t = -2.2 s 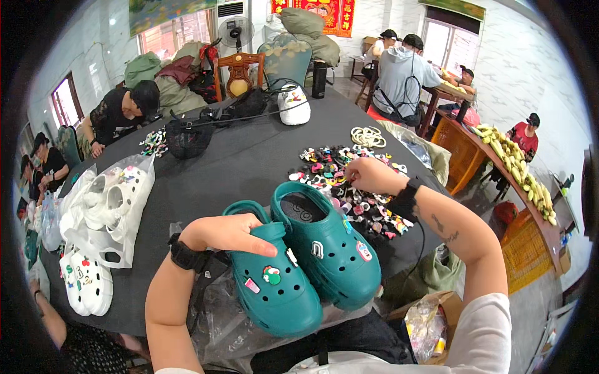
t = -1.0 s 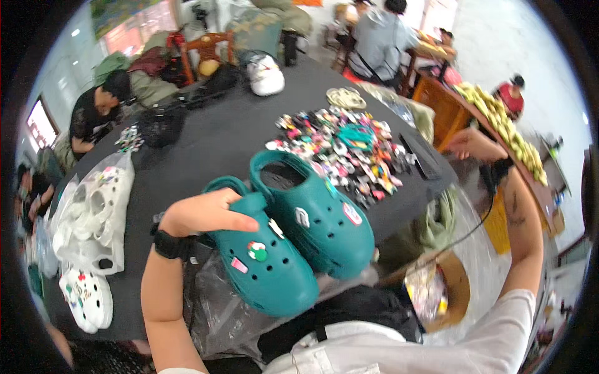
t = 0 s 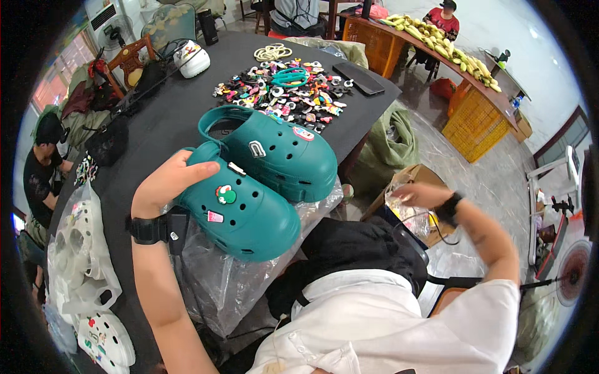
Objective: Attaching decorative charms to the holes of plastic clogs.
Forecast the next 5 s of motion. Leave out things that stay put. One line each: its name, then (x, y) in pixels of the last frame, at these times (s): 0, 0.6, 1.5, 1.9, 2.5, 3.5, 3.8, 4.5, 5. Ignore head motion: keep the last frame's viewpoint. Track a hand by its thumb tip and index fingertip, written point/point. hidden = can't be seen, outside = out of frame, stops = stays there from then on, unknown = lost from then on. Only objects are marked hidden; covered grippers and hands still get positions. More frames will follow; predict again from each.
green GOLF lettering charm: hidden hidden hidden hidden hidden (262, 60) (270, 82) (293, 132) (286, 136)
left hand: (216, 166)/(218, 166) (225, 166)/(228, 172) (224, 180)/(222, 189) (223, 191)/(222, 199) (226, 186)/(225, 195) (227, 174)/(226, 189) (225, 169)/(222, 185) stops
right hand: (407, 204)/(396, 195) (447, 264)/(444, 258) (308, 75)/(304, 66) (315, 70)/(313, 68) (265, 79)/(261, 75) (263, 60)/(266, 62) (274, 77)/(265, 79) (304, 131)/(293, 128) (294, 135)/(286, 131)

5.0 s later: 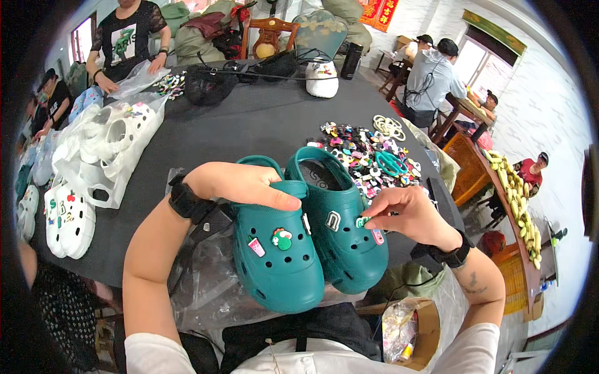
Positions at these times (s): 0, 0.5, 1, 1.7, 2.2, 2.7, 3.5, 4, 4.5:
green GOLF lettering charm: (362, 222) (361, 223) (352, 226) (345, 227) (351, 223) (360, 224) (361, 227) (357, 227) (356, 224)
left hand: (297, 207)/(279, 213) (297, 209)/(277, 216) (295, 211)/(278, 219) (303, 214)/(283, 224) (300, 213)/(281, 218) (307, 212)/(296, 222) (308, 214)/(294, 224) (311, 213)/(292, 225) (313, 210)/(293, 223)
right hand: (369, 225)/(365, 218) (372, 221)/(367, 218) (356, 225)/(360, 210) (346, 227)/(349, 189) (358, 231)/(360, 199) (369, 225)/(368, 221) (371, 230)/(368, 222) (371, 226)/(368, 222) (367, 219)/(364, 175)

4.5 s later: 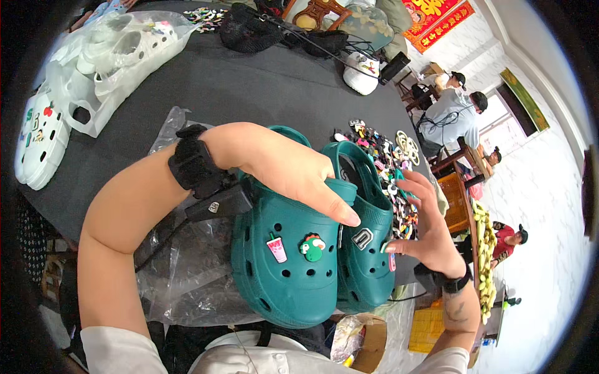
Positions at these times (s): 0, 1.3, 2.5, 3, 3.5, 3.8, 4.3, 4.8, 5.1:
teal clog with green dinosaur and pink cup charms: (288, 243) (289, 239) (276, 234) (275, 233) (277, 232) (273, 232) (285, 243) (290, 243) (290, 243)
light blue palm tree charm: hidden hidden hidden hidden (403, 186) (423, 176) (442, 168) (434, 224) (384, 273)
left hand: (354, 222)/(312, 222) (310, 224)/(285, 223) (267, 223)/(251, 214) (266, 221)/(253, 211) (267, 221)/(253, 212) (262, 221)/(247, 210) (290, 224)/(264, 215) (349, 211)/(303, 214) (353, 215)/(308, 217)
right hand: (389, 241)/(401, 197) (417, 168)/(415, 165) (414, 173)/(412, 158) (397, 180)/(411, 151) (396, 189)/(398, 184) (414, 174)/(415, 171) (439, 171)/(437, 162) (431, 225)/(430, 216) (387, 270)/(386, 263)

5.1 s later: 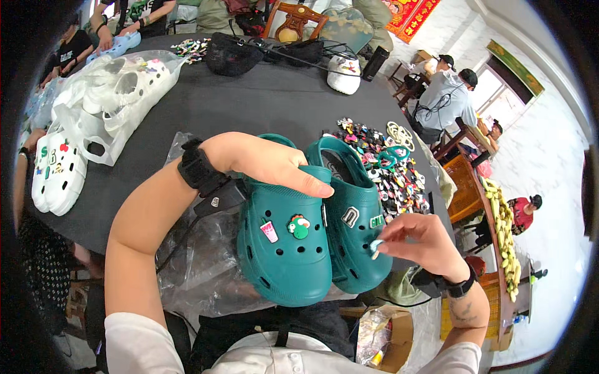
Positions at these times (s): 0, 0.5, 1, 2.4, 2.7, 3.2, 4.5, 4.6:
teal clog with green dinosaur and pink cup charms: (285, 230) (287, 229) (286, 231) (281, 229) (277, 229) (273, 226) (285, 228) (287, 229)
light blue palm tree charm: (376, 248) (366, 247) stops
left hand: (333, 196)/(302, 207) (332, 196)/(298, 207) (333, 197)/(296, 207) (289, 202)/(269, 207) (275, 204)/(253, 206) (265, 205)/(247, 206) (311, 196)/(285, 200) (317, 196)/(290, 200)
right hand: (383, 248)/(381, 241) (371, 251)/(376, 233) (364, 251)/(366, 175) (427, 152)/(419, 152) (421, 157)/(417, 155) (414, 169)/(412, 166) (410, 218)/(415, 212) (411, 218)/(416, 212)

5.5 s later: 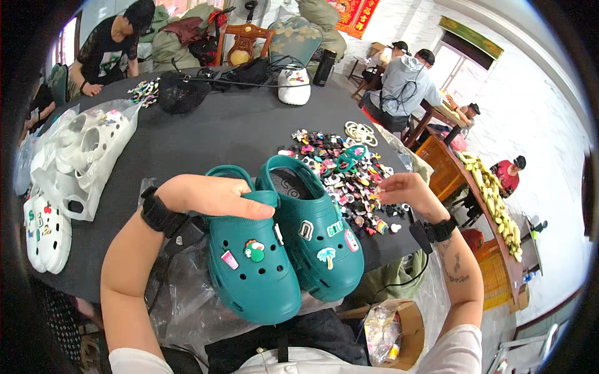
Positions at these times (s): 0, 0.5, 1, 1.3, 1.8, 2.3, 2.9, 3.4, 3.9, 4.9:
teal chain-link ornament: (351, 157) (351, 157) (351, 157) (351, 157) (351, 157) (340, 151) (345, 155) (357, 146) (366, 163) (366, 163)
left hand: (273, 213)/(251, 224) (269, 214)/(251, 228) (262, 220)/(241, 229) (261, 218)/(246, 233) (263, 221)/(248, 237) (257, 222)/(243, 234) (250, 222)/(240, 232) (249, 222)/(239, 233) (252, 221)/(239, 233) (273, 214)/(251, 226)
right hand: (384, 195)/(380, 189) (387, 204)/(386, 201) (396, 183)/(392, 181) (388, 173)/(387, 178) (348, 190)/(369, 166) (349, 165)/(352, 157) (365, 179)/(362, 153) (367, 151)/(366, 146) (387, 197)/(390, 200) (390, 190)/(387, 190)

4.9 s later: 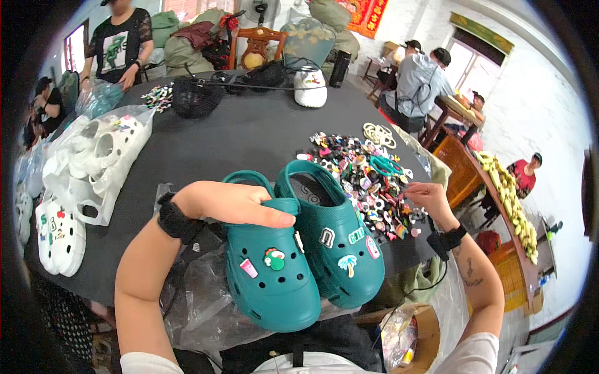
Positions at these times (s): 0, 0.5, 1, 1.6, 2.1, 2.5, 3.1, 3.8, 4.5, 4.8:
pink and blue charm: (405, 193) (356, 217) (311, 275) (303, 278) (302, 276) (301, 275) (300, 275) (300, 274) (301, 277) (296, 277)
left hand: (292, 221)/(269, 232) (298, 221)/(276, 232) (302, 218)/(276, 237) (300, 221)/(280, 237) (301, 223)/(280, 238) (303, 221)/(277, 238) (305, 229)/(285, 236) (282, 258)/(276, 249) (270, 267)/(278, 260) (269, 268)/(273, 260)
right hand: (409, 193)/(407, 193) (372, 215)/(360, 205) (325, 272)/(310, 267) (312, 277)/(299, 268) (305, 276)/(313, 230) (304, 277)/(300, 203) (297, 278)/(297, 202) (298, 278)/(301, 206) (297, 283)/(293, 228) (294, 284)/(292, 229)

